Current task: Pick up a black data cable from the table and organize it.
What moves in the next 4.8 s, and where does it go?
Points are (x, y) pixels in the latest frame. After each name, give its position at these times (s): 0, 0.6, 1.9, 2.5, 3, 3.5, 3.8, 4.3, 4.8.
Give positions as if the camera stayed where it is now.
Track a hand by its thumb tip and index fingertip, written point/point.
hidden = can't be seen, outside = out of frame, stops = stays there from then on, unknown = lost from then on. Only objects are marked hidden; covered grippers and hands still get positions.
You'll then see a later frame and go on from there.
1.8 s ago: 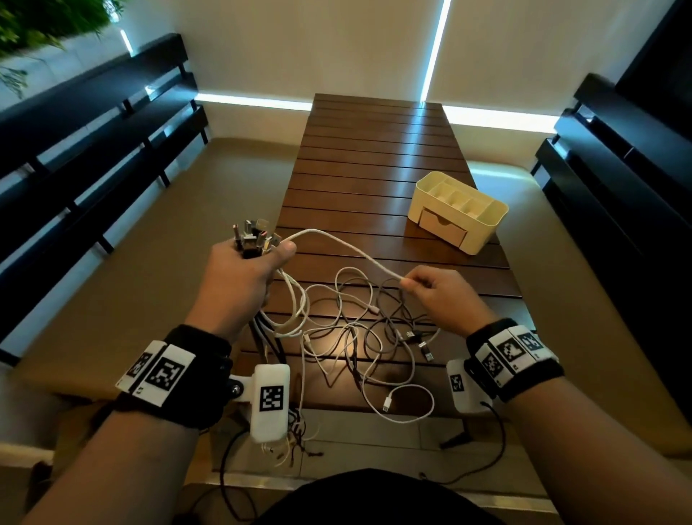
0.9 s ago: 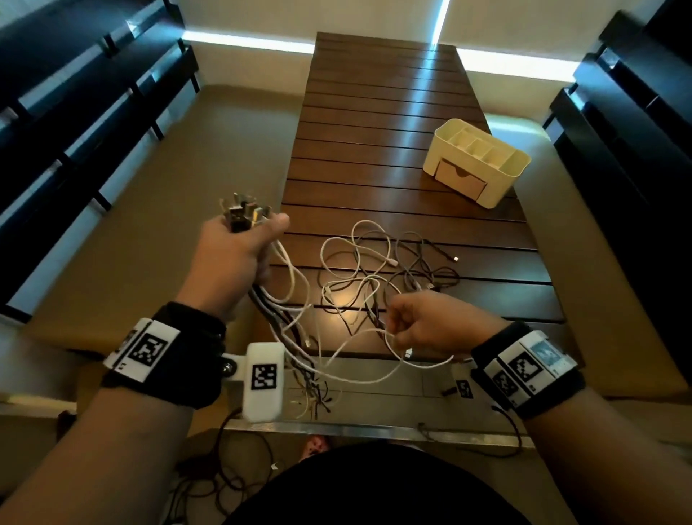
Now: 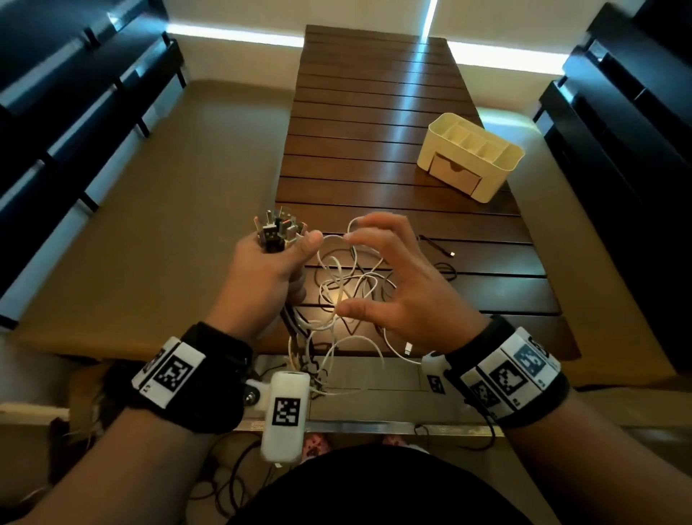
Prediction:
bundle of data cables: (277, 238) (278, 219) (274, 202) (278, 223) (264, 224) (242, 209) (217, 194) (100, 196) (294, 256)
left hand: (315, 235)/(301, 255) (319, 210)/(305, 229) (326, 189)/(317, 206) (319, 206)/(305, 219) (314, 208)/(308, 230) (281, 184)/(276, 212) (284, 173)/(279, 203) (162, 164)/(149, 197) (327, 241)/(319, 254)
right hand: (340, 306)/(346, 244) (402, 299)/(411, 310) (438, 336)/(445, 340) (397, 361)/(398, 357) (351, 377)/(341, 361) (353, 378)/(341, 354) (354, 371)/(355, 374) (478, 380)/(478, 384) (425, 336)/(412, 321)

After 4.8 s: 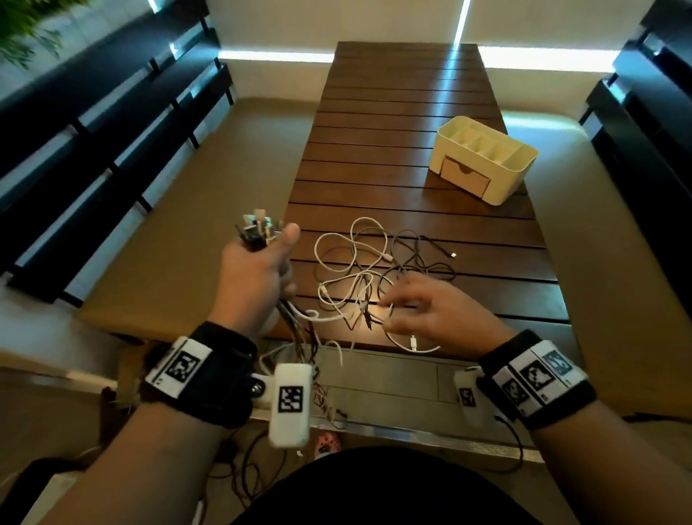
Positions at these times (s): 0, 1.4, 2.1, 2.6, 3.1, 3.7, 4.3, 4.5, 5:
bundle of data cables: (259, 238) (302, 247) (314, 260) (317, 259) (320, 251) (355, 231) (350, 219) (355, 218) (363, 217)
black data cable: (427, 260) (427, 260) (427, 260) (423, 267) (446, 242) (421, 223) (442, 214) (419, 214) (391, 225)
left hand: (290, 227)/(282, 238) (329, 238)/(335, 255) (343, 259)/(333, 289) (347, 260)/(326, 282) (352, 251)/(338, 270) (382, 229)/(375, 246) (377, 219)/(365, 236) (382, 214)/(371, 233) (385, 214)/(384, 213)
right hand: (384, 321)/(377, 307) (355, 378)/(338, 324) (367, 246)/(360, 223) (429, 289)/(427, 273) (468, 232)/(470, 227) (429, 221)/(426, 211) (468, 185)/(460, 184) (453, 197)/(446, 193) (397, 220)/(391, 217)

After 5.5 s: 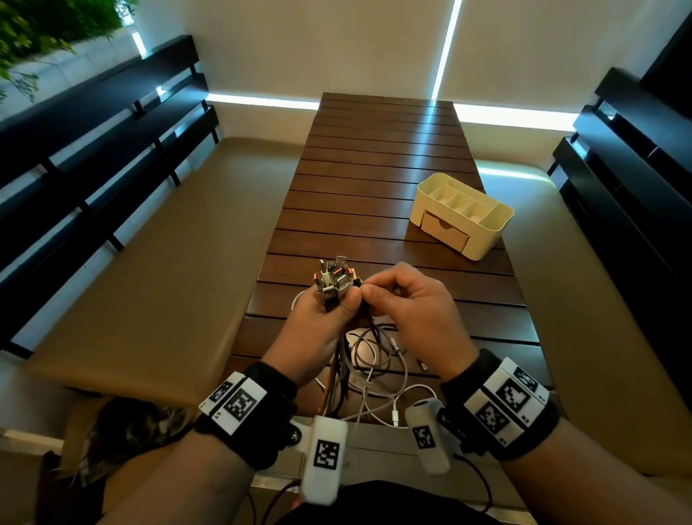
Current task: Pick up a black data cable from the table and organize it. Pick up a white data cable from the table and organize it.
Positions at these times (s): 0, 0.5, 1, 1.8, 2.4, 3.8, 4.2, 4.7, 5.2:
bundle of data cables: (335, 286) (308, 266) (296, 260) (277, 256) (291, 276) (263, 344) (246, 342) (241, 340) (238, 322)
black data cable: (362, 319) (337, 312) (357, 311) (379, 289) (355, 326) (309, 405) (286, 422) (275, 409) (269, 384)
thin white data cable: (391, 401) (391, 401) (391, 401) (391, 401) (391, 401) (391, 401) (384, 368) (338, 359) (381, 356)
left hand: (357, 289)/(370, 290) (333, 267)/(339, 273) (324, 263)/(326, 278) (312, 257)/(305, 272) (322, 276)/(311, 294) (291, 343)/(282, 361) (272, 342)/(259, 362) (268, 339)/(254, 357) (264, 324)/(247, 340)
right hand: (367, 289)/(365, 287) (342, 334)/(337, 291) (361, 309)/(361, 314) (415, 279)/(424, 294) (353, 335)/(347, 290) (402, 389)/(413, 384) (420, 343)/(422, 346) (336, 379)/(338, 371) (382, 320)/(385, 326)

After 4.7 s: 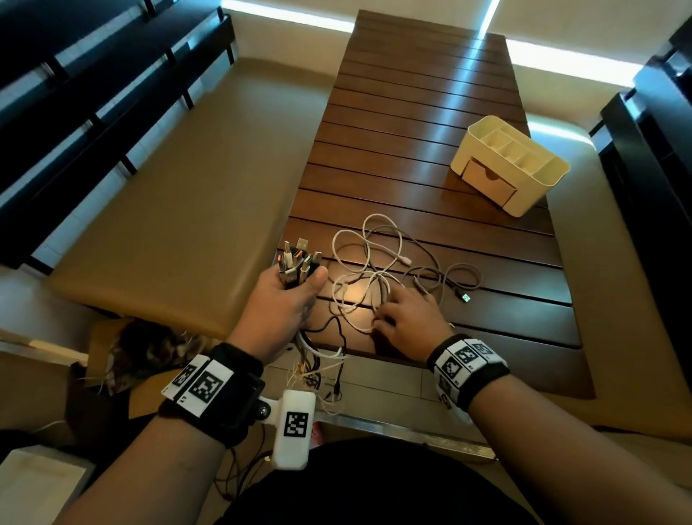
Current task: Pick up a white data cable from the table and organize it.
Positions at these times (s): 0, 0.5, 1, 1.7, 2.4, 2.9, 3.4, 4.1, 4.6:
bundle of data cables: (296, 268) (292, 251) (294, 242) (332, 227) (354, 241) (357, 235) (349, 227) (323, 222) (383, 230)
black data cable: (338, 338) (332, 316) (332, 301) (366, 274) hidden hidden hidden (377, 280) hidden
white data cable: (363, 258) (363, 258) (378, 257) (400, 246) (398, 270) (400, 257) (401, 267) (406, 232) (418, 270)
thin white data cable: (373, 301) (414, 301) (423, 300) stops
left hand: (324, 271)/(309, 287) (318, 256)/(301, 269) (319, 247)/(304, 260) (356, 232)/(347, 246) (386, 244)/(394, 245) (388, 231)/(389, 241) (395, 239)/(383, 229) (360, 237)/(362, 235) (407, 246)/(403, 251)
right hand: (373, 319)/(373, 312) (425, 266)/(426, 272) (394, 253)/(392, 242) (430, 223)/(448, 213) (388, 262)/(382, 247) (390, 273)/(394, 273) (415, 255)/(412, 254) (438, 237)/(438, 242) (412, 228)/(408, 222)

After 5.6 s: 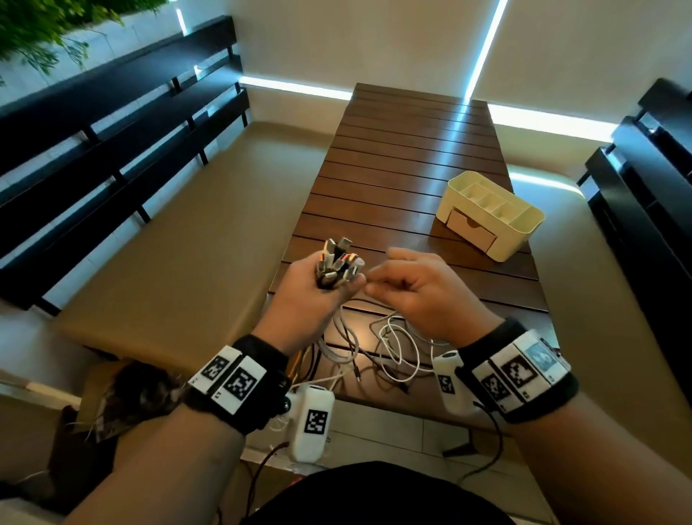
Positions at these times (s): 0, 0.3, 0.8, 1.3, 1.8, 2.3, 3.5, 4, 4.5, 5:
bundle of data cables: (337, 268) (325, 260) (306, 254) (340, 267) (342, 261) (293, 251) (288, 265) (380, 338) (342, 293) (360, 284)
white data cable: (362, 308) (369, 263) (388, 258) (372, 233) (377, 267) (370, 265) (365, 286) (392, 392) (394, 416) (399, 384)
left hand: (361, 275)/(359, 265) (355, 267)/(351, 268) (336, 259)/(334, 258) (372, 273)/(364, 278) (366, 269)/(365, 266) (317, 256)/(316, 242) (319, 271)/(320, 270) (400, 362)/(402, 357) (366, 302)/(366, 305) (390, 289)/(389, 302)
right hand: (368, 285)/(364, 283) (386, 267)/(385, 263) (422, 236)/(421, 242) (369, 248)/(374, 242) (390, 266)/(386, 269) (419, 263)/(419, 272) (396, 316)/(397, 336) (392, 374)/(390, 341) (396, 381)/(420, 359) (406, 361)/(394, 352)

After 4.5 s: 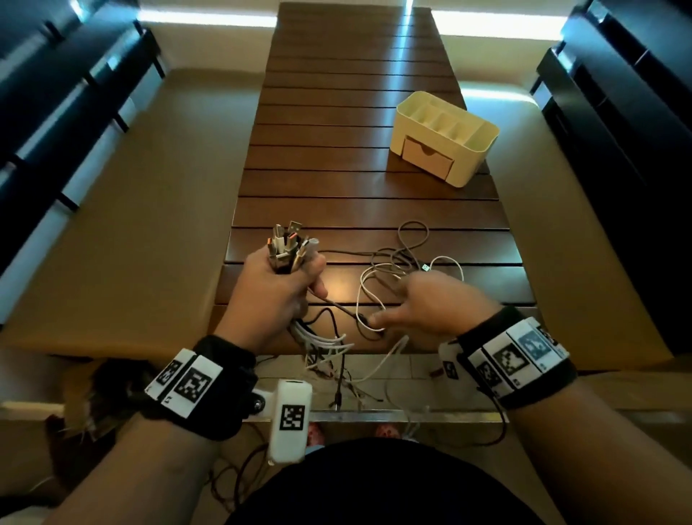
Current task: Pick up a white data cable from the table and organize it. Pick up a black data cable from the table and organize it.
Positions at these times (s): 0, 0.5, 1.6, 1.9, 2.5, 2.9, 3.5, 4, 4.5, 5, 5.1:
bundle of data cables: (290, 251) (305, 238) (326, 218) (318, 218) (309, 227) (289, 219) (230, 200) (292, 216) (226, 208) (307, 223) (297, 221)
white data cable: (368, 363) (364, 333) hidden hidden hidden hidden hidden hidden hidden hidden hidden
gray-black braided data cable: (398, 251) (398, 251) (409, 237) (396, 231) (358, 249) (338, 255) (333, 259) (341, 266) (338, 246) (355, 276) (356, 277)
left hand: (318, 256)/(319, 258) (340, 237)/(342, 251) (352, 221)/(349, 231) (347, 219)/(341, 227) (338, 222)/(337, 215) (315, 218)/(319, 213) (277, 208)/(259, 200) (330, 220)/(320, 214) (264, 211)/(263, 209) (335, 237)/(329, 224) (328, 234)/(321, 226)
right hand: (366, 329)/(389, 301) (371, 307)/(359, 301) (442, 197)/(447, 185) (423, 192)/(423, 184) (341, 211)/(342, 209) (329, 222)/(321, 214) (355, 245)/(356, 250) (336, 208)/(331, 212) (374, 221)/(370, 223) (339, 224)/(336, 225) (340, 224)/(338, 226)

